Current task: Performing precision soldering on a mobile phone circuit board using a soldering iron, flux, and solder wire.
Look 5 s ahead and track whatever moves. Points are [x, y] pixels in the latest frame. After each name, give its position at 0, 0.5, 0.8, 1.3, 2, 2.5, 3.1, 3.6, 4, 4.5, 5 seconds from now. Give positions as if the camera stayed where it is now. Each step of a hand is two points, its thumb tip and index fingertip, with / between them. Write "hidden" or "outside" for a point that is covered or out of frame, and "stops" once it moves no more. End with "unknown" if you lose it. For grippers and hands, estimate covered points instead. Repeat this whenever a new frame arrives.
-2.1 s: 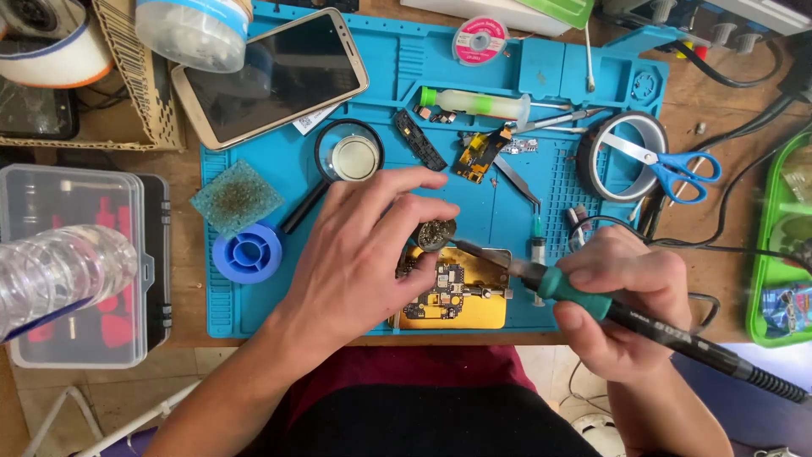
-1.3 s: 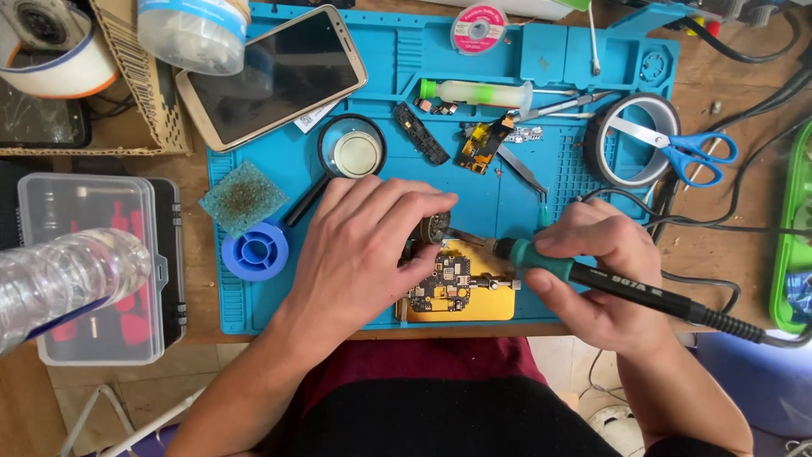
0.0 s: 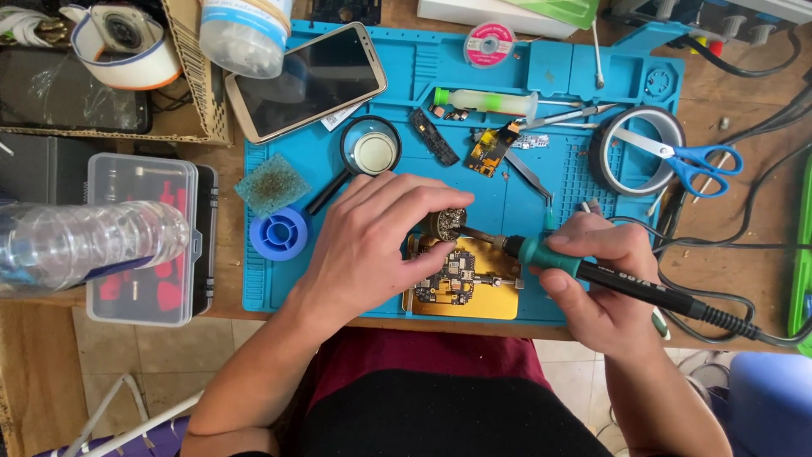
soldering iron with green grip: [565, 263] [566, 269] [630, 263] [664, 260] [694, 309] [655, 317] [662, 359] [632, 345] [615, 335] [584, 325] [591, 312]
small tin of brass wool: [444, 225] [444, 225] [437, 223] [444, 225] [303, 151] [299, 160] stops
blue spool of solder wire: [278, 234] [278, 234] [278, 234] [278, 234] [278, 234] [278, 234] [278, 234] [278, 239] [314, 264] [447, 277] [452, 290]
left hand: [449, 236]/[464, 202] [457, 235]/[455, 223] [442, 228]/[448, 218] [449, 239]/[455, 193] [325, 171]/[305, 103] [285, 189]/[265, 127] [374, 224]/[348, 201] [249, 256]/[284, 224] [337, 299]/[286, 248] [407, 291]/[461, 274] [431, 336]/[454, 261]
right hand: [550, 276]/[566, 248] [548, 281]/[566, 253] [619, 277]/[650, 249] [677, 273]/[670, 243] [715, 332]/[703, 302] [659, 333]/[678, 302] [651, 364]/[692, 363] [614, 355]/[628, 330] [614, 378]/[598, 336] [487, 346]/[544, 339] [497, 325]/[552, 335]

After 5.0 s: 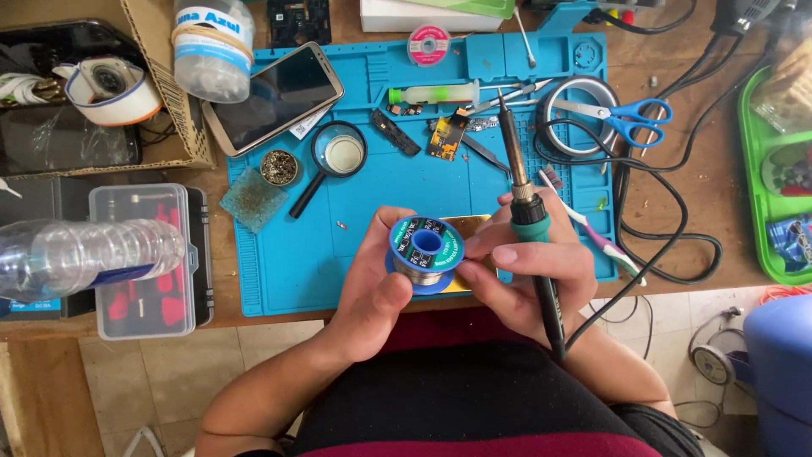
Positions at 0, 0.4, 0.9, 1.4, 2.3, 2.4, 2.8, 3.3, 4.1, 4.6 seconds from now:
soldering iron with green grip: [534, 236] [537, 223] [523, 231] [524, 232] [536, 231] [536, 233] [609, 222] [619, 232] [609, 232] [608, 230]
blue spool of solder wire: [424, 254] [418, 255] [398, 260] [387, 274] [386, 270] [386, 269] [341, 250] [374, 229] [384, 215] [388, 216]
left hand: [399, 282]/[422, 229] [419, 289]/[403, 205] [409, 283]/[399, 230] [433, 261]/[436, 257] [438, 259]/[436, 257] [440, 261]/[437, 258] [391, 235]/[389, 230] [423, 206]/[417, 208] [429, 209]/[420, 208] [433, 209]/[422, 209]
right hand: [461, 269]/[501, 259] [473, 267]/[521, 244] [465, 277]/[508, 254] [464, 271]/[508, 252] [467, 273]/[511, 254] [470, 275]/[511, 257] [557, 273]/[599, 228] [652, 257]/[632, 226] [641, 242]/[626, 227] [640, 238]/[624, 225]

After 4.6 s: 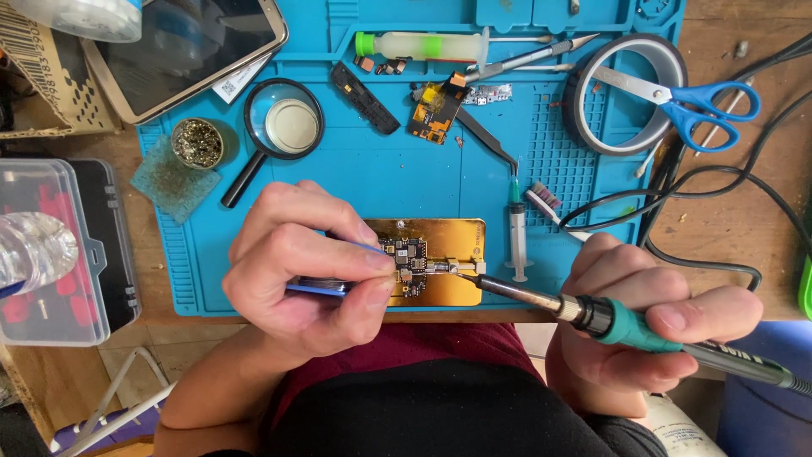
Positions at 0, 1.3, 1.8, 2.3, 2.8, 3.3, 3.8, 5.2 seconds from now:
soldering iron with green grip: [638, 330] [637, 330] [618, 292] [599, 285] [577, 295] [581, 292] [601, 283] [616, 292]
blue spool of solder wire: [322, 274] [327, 279] [216, 288] [249, 274] [255, 224] stops
left hand: [389, 270]/[376, 262] [392, 272]/[382, 269] [259, 264]/[254, 258] [267, 246]/[273, 256] [339, 282]/[311, 230] [394, 313]/[363, 211] [376, 307]/[361, 224] [367, 313]/[353, 222]
right hand: [686, 368]/[662, 322] [686, 365]/[662, 323] [645, 323]/[650, 285] [646, 318]/[620, 276] [624, 316]/[595, 283] [626, 311]/[601, 280] [650, 319]/[614, 277] [663, 331]/[625, 275]

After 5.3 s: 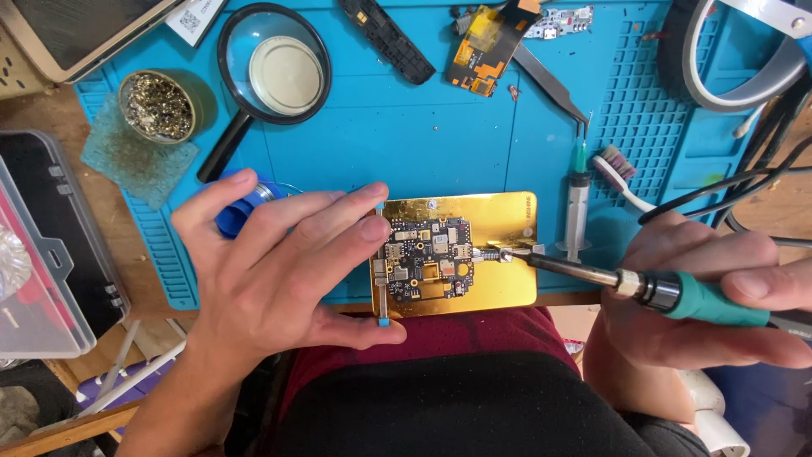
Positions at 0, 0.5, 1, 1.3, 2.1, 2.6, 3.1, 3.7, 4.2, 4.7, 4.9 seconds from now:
soldering iron with green grip: [710, 302] [690, 324] [644, 319] [641, 318] [661, 324] [678, 333] [683, 343] [735, 380] [522, 273] [420, 302] [459, 281]
small tin of brass wool: [161, 107] [161, 107] [161, 107] [161, 107] [161, 107] [161, 107] [161, 107] [273, 155] [382, 169] stops
left hand: [404, 334]/[381, 218] [399, 312]/[385, 220] [398, 304]/[386, 223] [400, 307]/[381, 230] [408, 292]/[389, 209] [412, 313]/[389, 217] [176, 222]/[33, 149] [305, 193]/[193, 116] [387, 209]/[360, 132] [383, 206]/[359, 148] [380, 209]/[358, 150]
right hand: [793, 361]/[727, 287] [771, 366]/[707, 304] [706, 362]/[677, 306] [705, 364]/[674, 305] [732, 363]/[696, 307] [752, 374]/[711, 323] [747, 396]/[716, 328] outside/[793, 356] [504, 313]/[516, 239] [386, 329]/[406, 280] [437, 324]/[453, 253]

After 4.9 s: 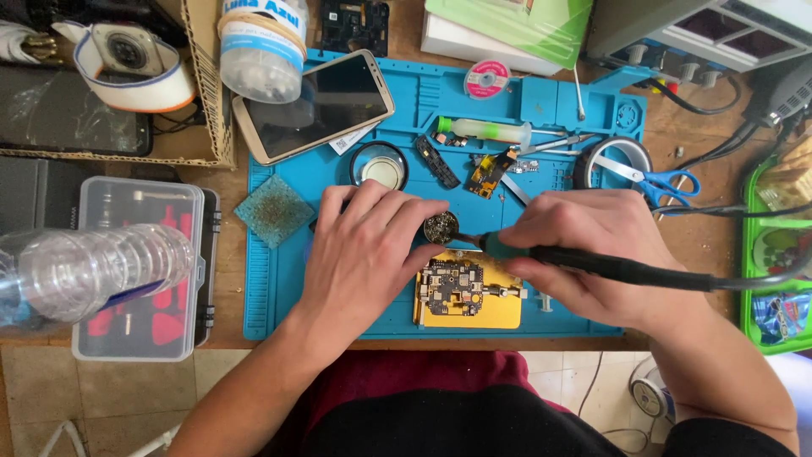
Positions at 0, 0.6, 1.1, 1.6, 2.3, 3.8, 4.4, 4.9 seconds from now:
soldering iron with green grip: [518, 249] [511, 227] [499, 220] [495, 202] [496, 257] [479, 276] [488, 280] [506, 236]
left hand: [443, 245]/[440, 205] [443, 250]/[440, 170] [444, 244]/[443, 171] [443, 252]/[444, 174] [465, 261]/[438, 210] [460, 246]/[447, 155] [440, 251]/[444, 156] [443, 253]/[440, 155]
right hand: [509, 270]/[512, 239] [503, 249]/[504, 218] [461, 235]/[479, 212] [468, 222]/[475, 197] [467, 274]/[482, 248] [455, 297]/[477, 265] [462, 297]/[477, 267] [488, 258]/[503, 231]

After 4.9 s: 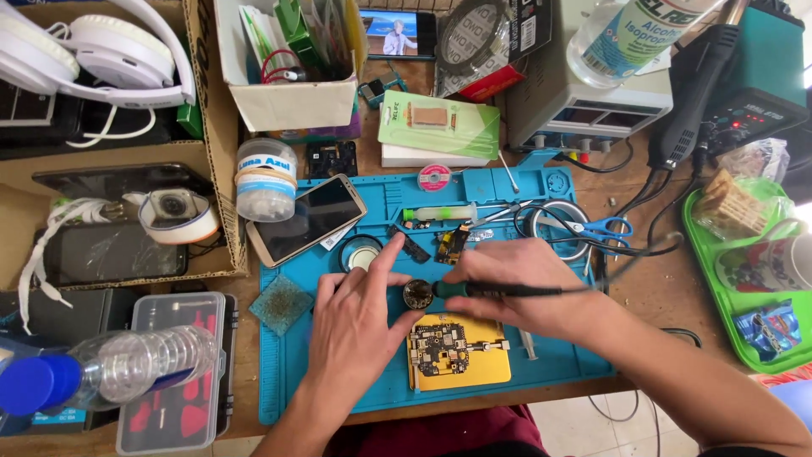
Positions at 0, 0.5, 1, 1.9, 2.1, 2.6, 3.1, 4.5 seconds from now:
soldering iron with green grip: [459, 289] [443, 265] [441, 283] [449, 281] [446, 295] [448, 277] [449, 281] [543, 285]
left hand: [422, 316]/[400, 236] [417, 316]/[396, 236] [416, 312]/[397, 239] [415, 312]/[398, 239] [416, 310]/[399, 239] [414, 310]/[403, 242] [417, 307]/[402, 241] [410, 291]/[419, 242]
right hand: [448, 310]/[457, 286] [429, 284]/[438, 259] [431, 306]/[437, 275] [436, 303]/[445, 275] [424, 318]/[430, 288] [439, 295]/[441, 272] [436, 304]/[441, 274] [543, 300]/[537, 275]

